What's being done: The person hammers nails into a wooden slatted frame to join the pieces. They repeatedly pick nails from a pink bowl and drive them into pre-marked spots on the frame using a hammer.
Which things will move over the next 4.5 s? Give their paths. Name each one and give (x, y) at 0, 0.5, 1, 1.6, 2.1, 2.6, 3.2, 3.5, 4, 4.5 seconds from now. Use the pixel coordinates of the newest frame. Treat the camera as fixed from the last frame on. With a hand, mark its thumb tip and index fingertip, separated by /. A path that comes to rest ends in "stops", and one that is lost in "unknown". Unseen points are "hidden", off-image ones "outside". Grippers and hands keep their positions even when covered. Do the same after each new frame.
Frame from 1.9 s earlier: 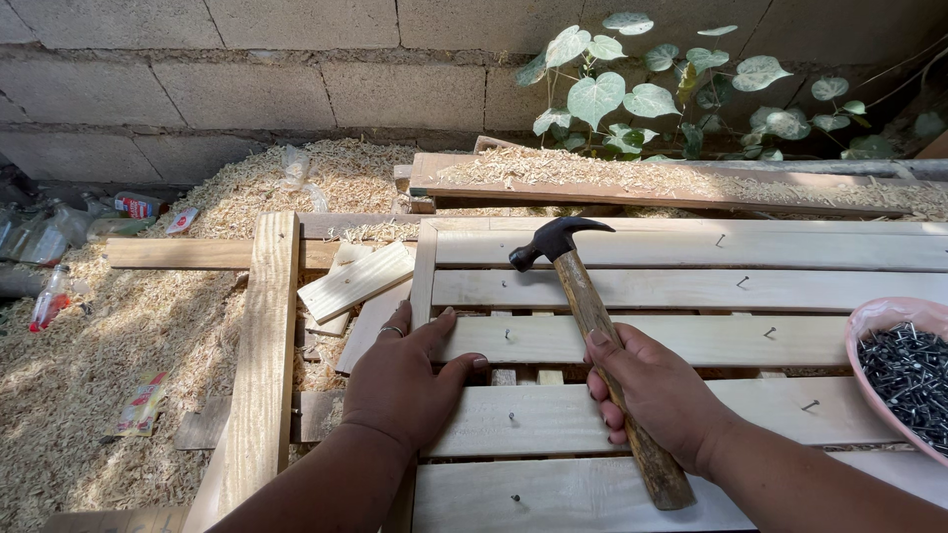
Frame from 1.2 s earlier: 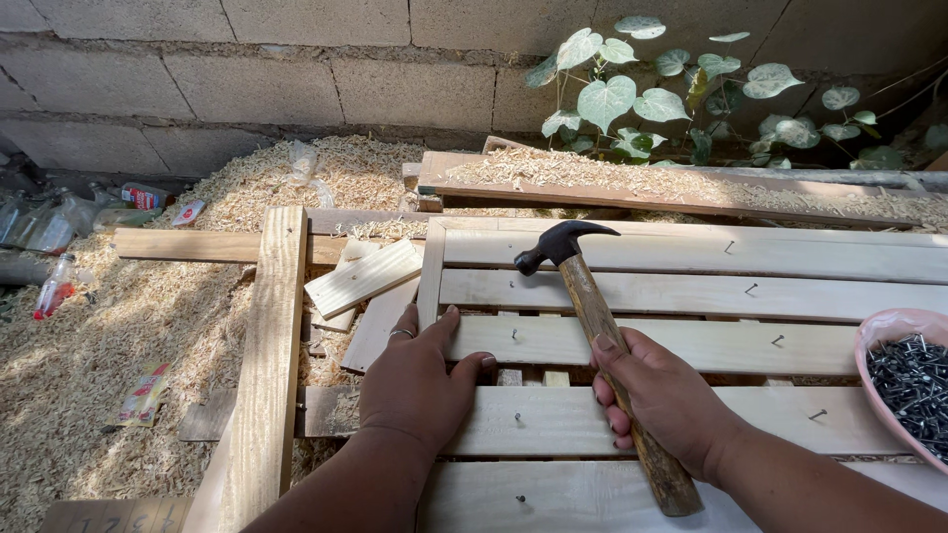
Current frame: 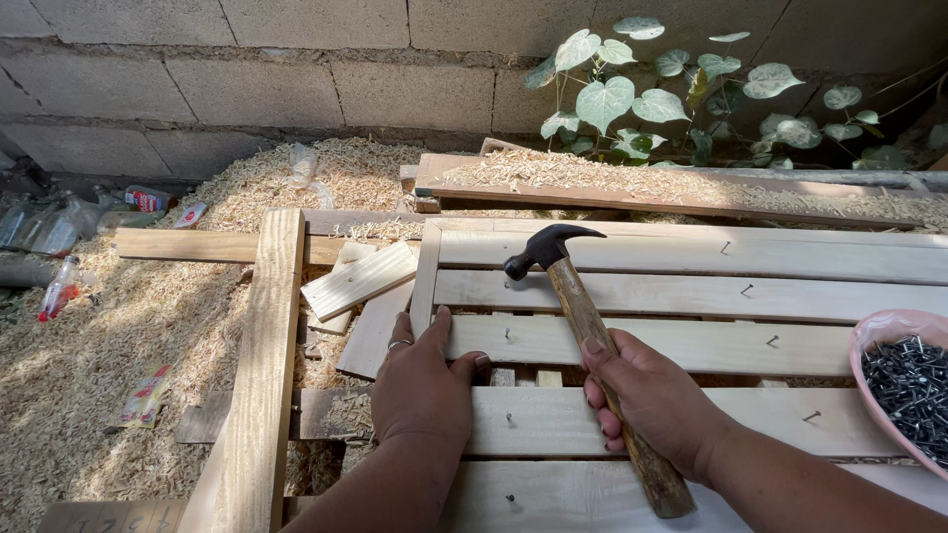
claw hammer with wooden handle: (595, 343) (596, 340) (592, 335) (586, 343) (584, 341) (582, 340) (589, 338) (593, 340) (597, 321) (601, 296)
left hand: (484, 359)/(441, 313) (483, 361)/(425, 306) (469, 276)/(402, 291) (460, 273)/(404, 286) (476, 261)/(430, 245) (472, 267)/(436, 269) (464, 267)/(437, 270) (454, 268)/(414, 272) (462, 259)/(419, 264) (464, 258)/(423, 259)
right hand: (582, 337)/(583, 373) (584, 334)/(586, 369) (576, 328)/(580, 370) (573, 337)/(580, 375) (571, 334)/(576, 372) (570, 336)/(575, 375) (579, 333)/(584, 375) (586, 343)/(599, 391) (583, 353)/(605, 364) (546, 348)/(566, 266)

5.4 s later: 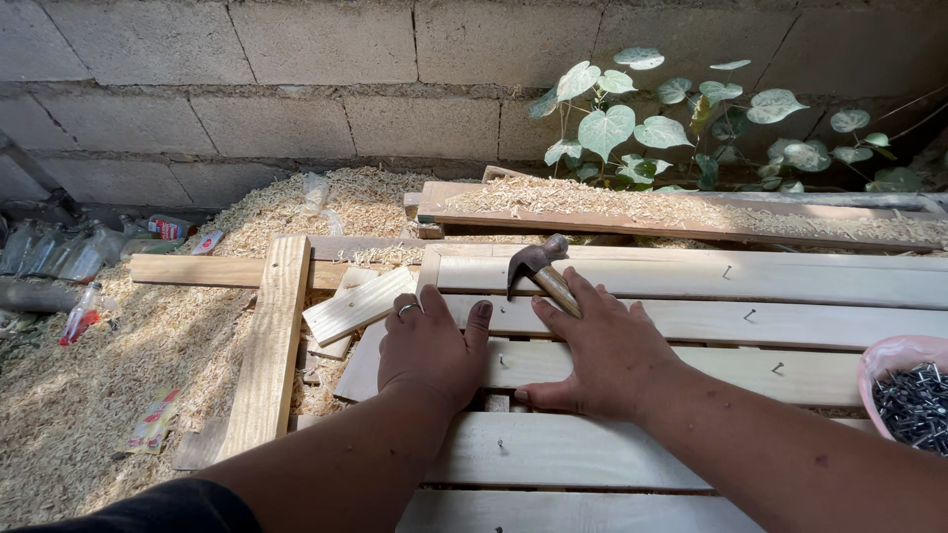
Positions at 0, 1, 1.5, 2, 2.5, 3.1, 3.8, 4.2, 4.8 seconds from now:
claw hammer with wooden handle: (598, 329) (598, 329) (607, 340) (606, 360) (586, 394) (607, 369) (614, 371) (585, 402) (681, 408)
left hand: (485, 307)/(427, 300) (476, 307)/(430, 306) (466, 308)/(427, 303) (454, 330)/(425, 304) (455, 333)/(425, 308) (449, 331)/(423, 309) (450, 331)/(423, 308) (452, 335)/(424, 309) (431, 296)/(403, 309)
right hand: (524, 402)/(537, 299) (527, 404)/(541, 295) (606, 364)/(630, 365) (634, 424)/(642, 446) (613, 452)/(609, 444) (641, 443)/(624, 447) (635, 431)/(623, 437) (622, 464)/(635, 478) (658, 427)/(660, 474)

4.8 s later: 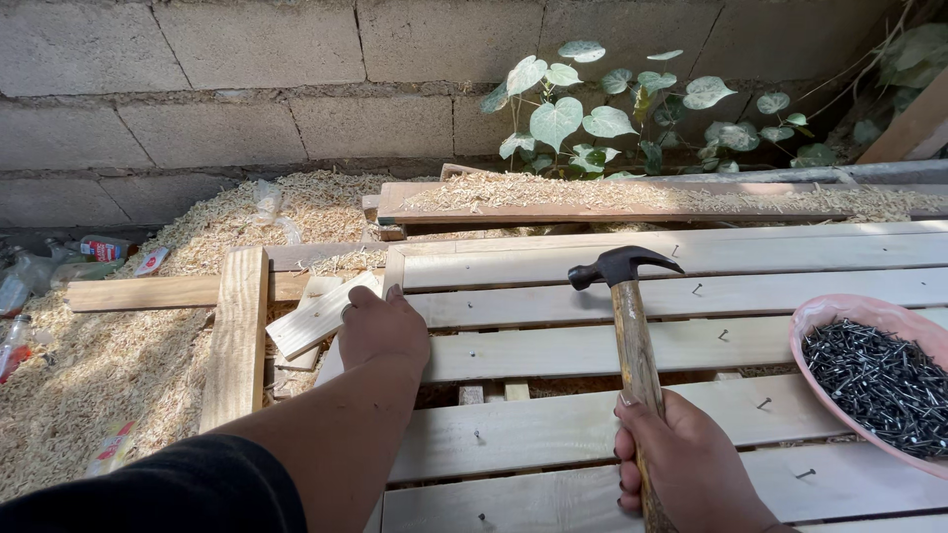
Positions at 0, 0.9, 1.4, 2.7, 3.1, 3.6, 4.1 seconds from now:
claw hammer with wooden handle: (637, 370) (638, 377) (629, 387) (653, 422) stops
left hand: (394, 290)/(367, 306) (412, 294)/(374, 300) (449, 399)/(381, 364) (489, 465)/(397, 373) (442, 460)/(406, 378) (452, 452)/(407, 359) (460, 447)/(425, 374)
right hand: (619, 391)/(623, 434) (607, 394)/(621, 434) (599, 396)/(612, 424) (514, 446)/(524, 377) (517, 440)/(534, 371) (491, 454)/(510, 331) (476, 322)/(508, 261)

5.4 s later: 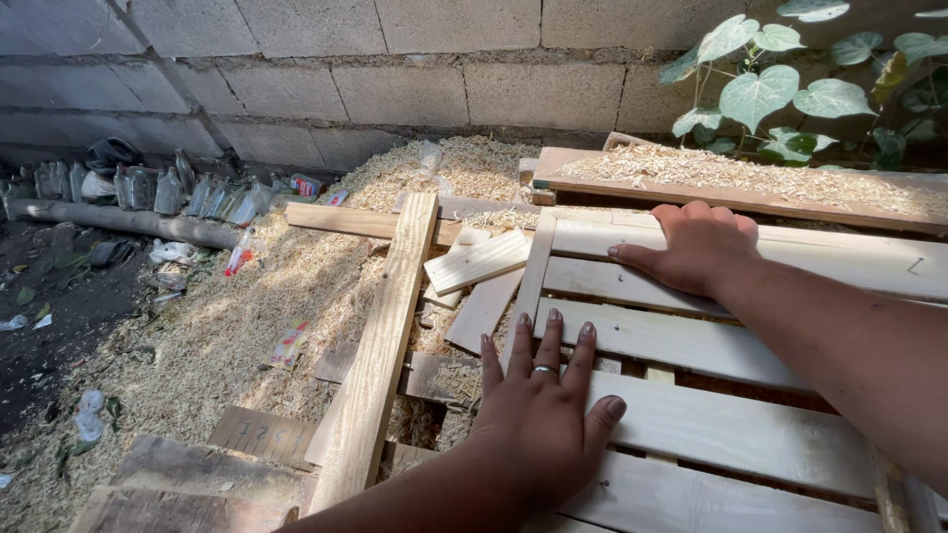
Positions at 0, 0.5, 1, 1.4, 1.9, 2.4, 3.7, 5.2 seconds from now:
claw hammer with wooden handle: (886, 477) (886, 477) (886, 477) (886, 477) (886, 477) (886, 477) (734, 468) (686, 484)
left hand: (615, 401)/(578, 330) (608, 342)/(582, 294) (606, 340)/(572, 299) (607, 327)/(574, 298) (597, 330)/(575, 305) (589, 345)/(583, 298) (573, 347)/(578, 288) (575, 350)/(575, 300)
right hand: (613, 258)/(656, 216) (610, 259)/(654, 217) (612, 252)/(653, 213) (619, 245)/(651, 217) (623, 244)/(650, 211) (707, 316)/(725, 269) (732, 521)/outside (710, 523)/outside

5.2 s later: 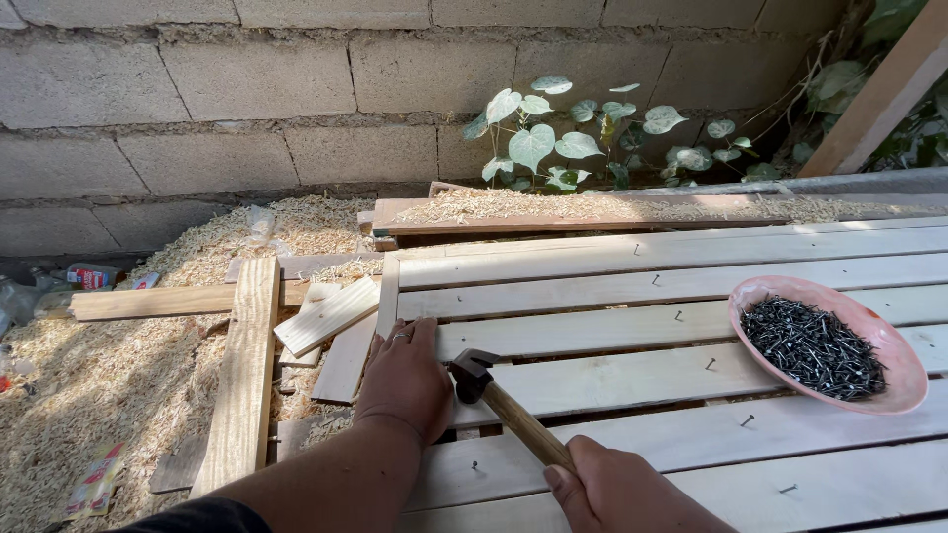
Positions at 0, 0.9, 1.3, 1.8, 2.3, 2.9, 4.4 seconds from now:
claw hammer with wooden handle: (530, 432) (618, 407) (616, 414) (613, 426) (690, 432) (696, 412) (696, 412)
left hand: (438, 364)/(431, 323) (389, 354)/(370, 335) (467, 494)/(409, 423) (473, 500)/(409, 427) (457, 478)/(423, 428) (453, 483)/(414, 428) (455, 487)/(376, 422)
right hand: (555, 460)/(585, 476) (586, 422)/(597, 448) (588, 436)/(596, 425) (589, 452)/(603, 456) (693, 472)/(718, 442) (528, 494)/(526, 434) (465, 466)/(489, 372)

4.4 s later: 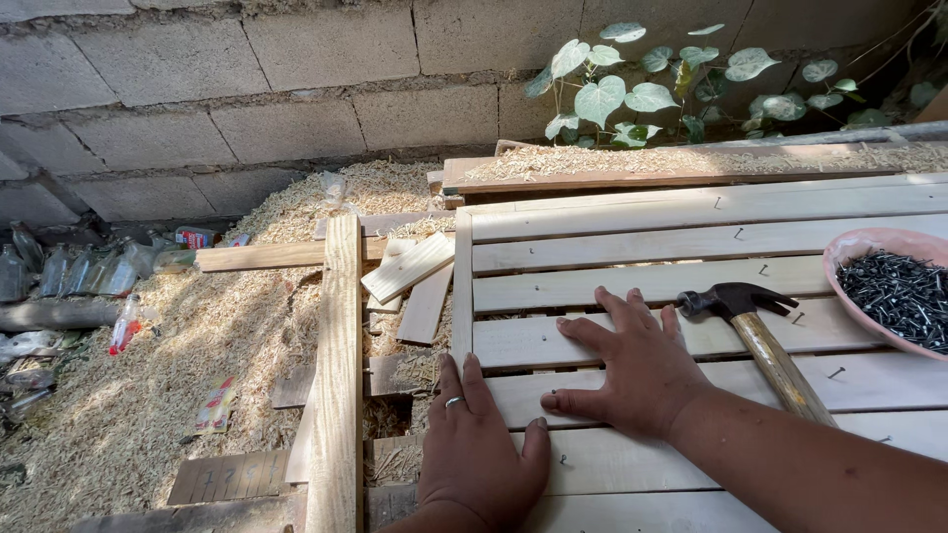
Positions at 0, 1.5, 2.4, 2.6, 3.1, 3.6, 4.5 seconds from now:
left hand: (534, 426)/(457, 365) (496, 450)/(444, 402) outside/(522, 489) outside/(521, 492) (513, 467)/(468, 406) (527, 473)/(482, 406) outside/(527, 485)
right hand: (544, 407)/(563, 323) (545, 405)/(567, 320) outside/(599, 479) outside/(587, 483) (605, 479)/(598, 429) (571, 450)/(574, 369) (567, 454)/(566, 370)

